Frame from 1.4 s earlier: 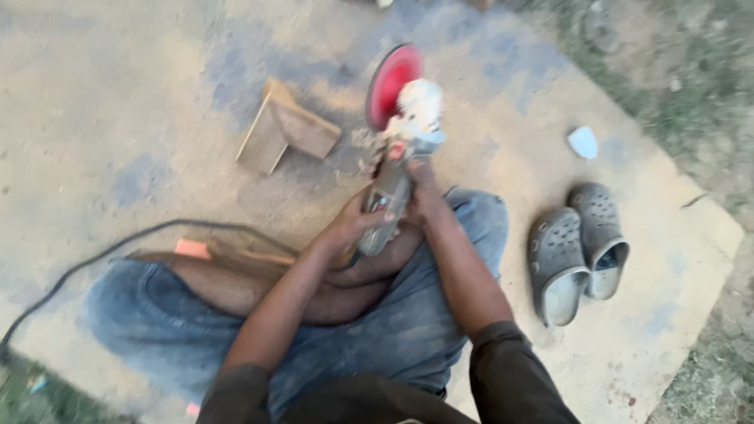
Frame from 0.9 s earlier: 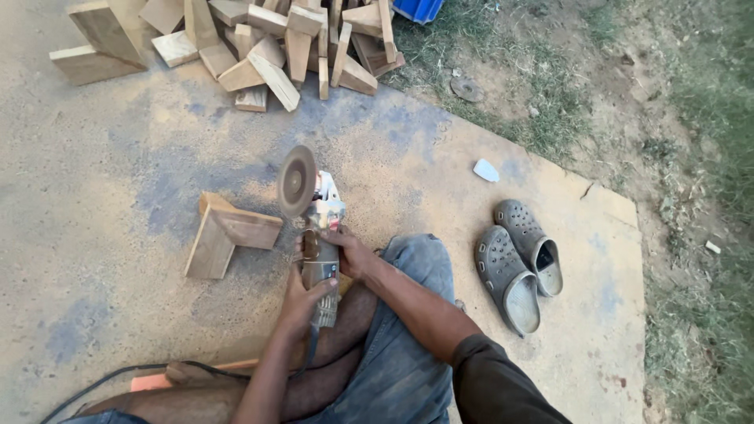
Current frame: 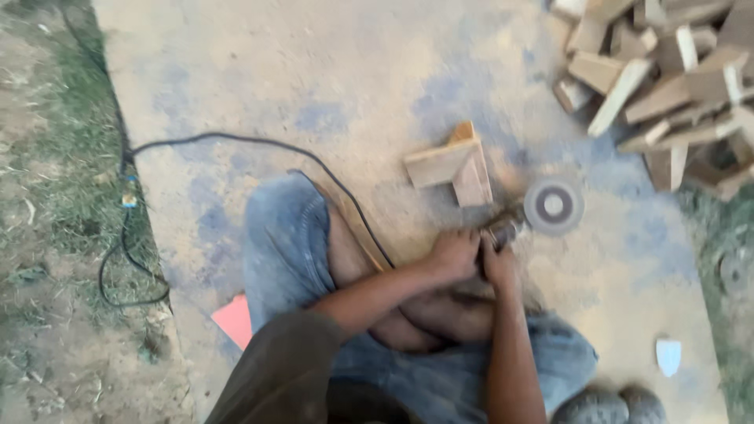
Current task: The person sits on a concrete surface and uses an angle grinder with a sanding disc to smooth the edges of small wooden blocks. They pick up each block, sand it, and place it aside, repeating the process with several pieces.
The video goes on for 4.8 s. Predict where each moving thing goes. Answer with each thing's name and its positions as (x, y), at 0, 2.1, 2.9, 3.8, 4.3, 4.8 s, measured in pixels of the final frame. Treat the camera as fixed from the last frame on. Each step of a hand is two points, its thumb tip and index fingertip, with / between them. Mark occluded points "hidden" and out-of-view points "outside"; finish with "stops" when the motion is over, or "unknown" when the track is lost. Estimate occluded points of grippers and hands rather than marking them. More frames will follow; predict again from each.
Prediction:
pale cross-shaped wooden block: hidden (346, 77) (346, 101) (360, 144) stops
darker brown joined wooden block: hidden outside (274, 30) (274, 30) (274, 30) (287, 46)
left hand: (479, 263)/(478, 239) (311, 277)/(298, 243) (302, 251)/(289, 217) (289, 308)/(270, 272) (277, 123)/(264, 103) (316, 114)/(301, 85)
right hand: (483, 230)/(500, 243) outside (364, 121)/(376, 91) (440, 263)/(456, 250) (411, 269)/(420, 253) (390, 263)/(402, 247)

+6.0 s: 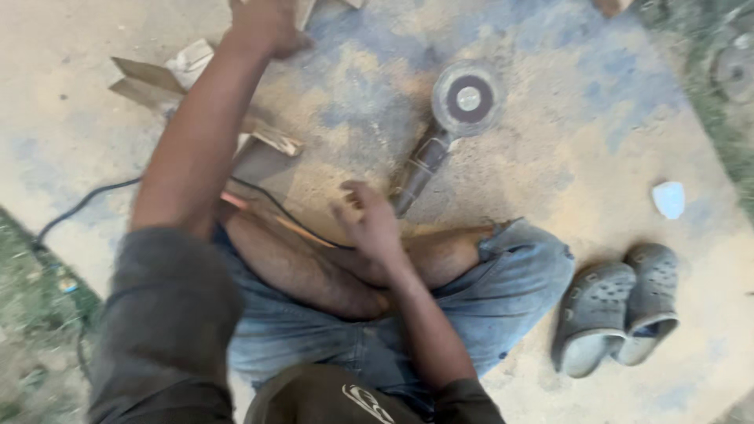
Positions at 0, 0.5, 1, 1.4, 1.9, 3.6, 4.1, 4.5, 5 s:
angle grinder with red sanding disc: (438, 141) (438, 144) (447, 128) (499, 152) (528, 172) (492, 212) (505, 233) (506, 232) (415, 201)
left hand: (318, 59)/(298, 11) (405, 208)/(390, 161) (444, 177)/(425, 147) (462, 217)/(441, 178) (480, 251)/(473, 198) unknown
right hand: (340, 207)/(349, 187) (428, 144)/(429, 143) (472, 129)/(445, 122) (545, 155)/(503, 121) (559, 189)/(530, 137) (513, 228)/(501, 195) (524, 262)/(504, 209) (577, 241)/(537, 203) (529, 256)/(515, 265)

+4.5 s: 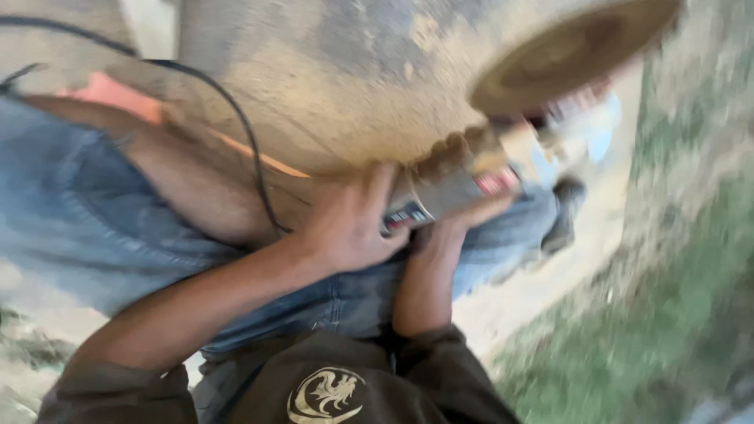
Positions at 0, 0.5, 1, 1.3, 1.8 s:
angle grinder with red sanding disc: (495, 171) (399, 128) (423, 133) (436, 134) (475, 161)
left hand: (402, 223)/(389, 165) (358, 202)/(338, 135) (366, 206)/(353, 142) (376, 213)/(365, 148) (399, 228)/(394, 166)
right hand: (539, 179)/(511, 136) (517, 200)/(498, 206) (490, 165)/(477, 139) (459, 169)/(430, 115) (487, 203)/(457, 133)

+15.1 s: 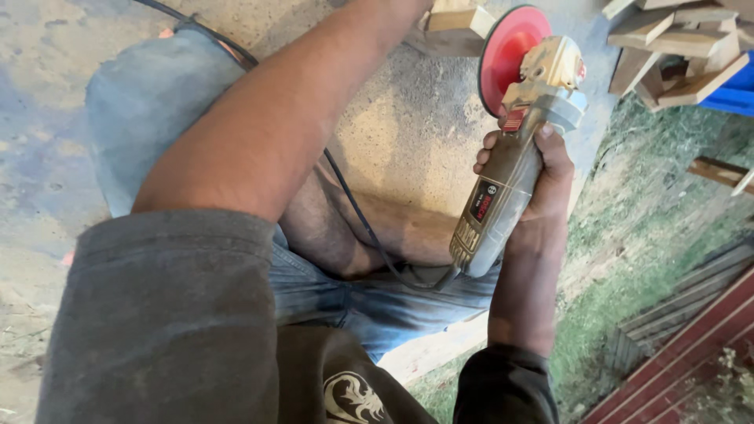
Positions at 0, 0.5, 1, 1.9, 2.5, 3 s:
angle grinder with red sanding disc: (518, 147) (563, 178) (520, 177) (527, 149) (528, 146) (531, 140)
pale cross-shaped wooden block: hidden hidden (474, 10) outside outside outside
right hand: (545, 113)/(501, 105) (599, 161)/(547, 148) (553, 159)/(526, 145) (566, 137)/(543, 118) (570, 134)/(549, 115) (578, 122)/(558, 103)

